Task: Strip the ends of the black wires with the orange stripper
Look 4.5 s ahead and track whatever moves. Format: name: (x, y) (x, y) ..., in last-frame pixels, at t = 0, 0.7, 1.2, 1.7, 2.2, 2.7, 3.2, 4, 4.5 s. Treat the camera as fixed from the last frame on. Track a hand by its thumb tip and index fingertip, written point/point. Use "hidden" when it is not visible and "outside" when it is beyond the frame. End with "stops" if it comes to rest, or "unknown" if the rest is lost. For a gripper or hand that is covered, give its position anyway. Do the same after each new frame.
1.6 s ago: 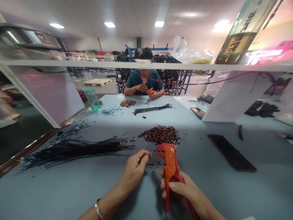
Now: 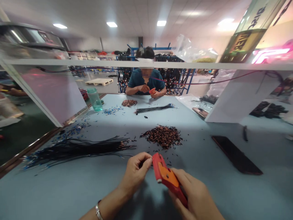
orange and red wire stripper: (168, 177) (165, 181) (174, 174) (173, 173) (164, 178) (166, 176) (165, 174) (165, 172) (168, 166)
short black wire: (147, 161) (149, 162) (149, 162) (157, 166) hidden hidden hidden hidden (155, 164)
left hand: (153, 159)/(154, 166) (154, 157)/(154, 164) (152, 160)/(151, 168) (160, 167)/(159, 177) (167, 173)/(165, 177) (169, 173)/(170, 178) (167, 174)/(168, 179) (169, 171)/(160, 180) (159, 161)/(159, 169)
right hand: (172, 191)/(165, 174) (175, 191)/(166, 171) (178, 194)/(165, 185) (172, 189)/(167, 187) (173, 189)/(166, 170) (173, 187)/(167, 168) (173, 186)/(166, 169) (175, 184)/(170, 183) (169, 176)/(170, 179)

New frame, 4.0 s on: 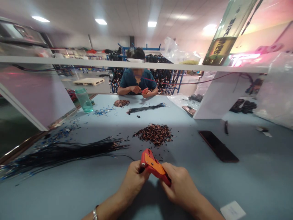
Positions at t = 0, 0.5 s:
orange and red wire stripper: (157, 168) (159, 162)
left hand: (159, 166)/(152, 176) (151, 158)/(151, 166)
right hand: (166, 179)/(162, 178) (160, 171)/(161, 173)

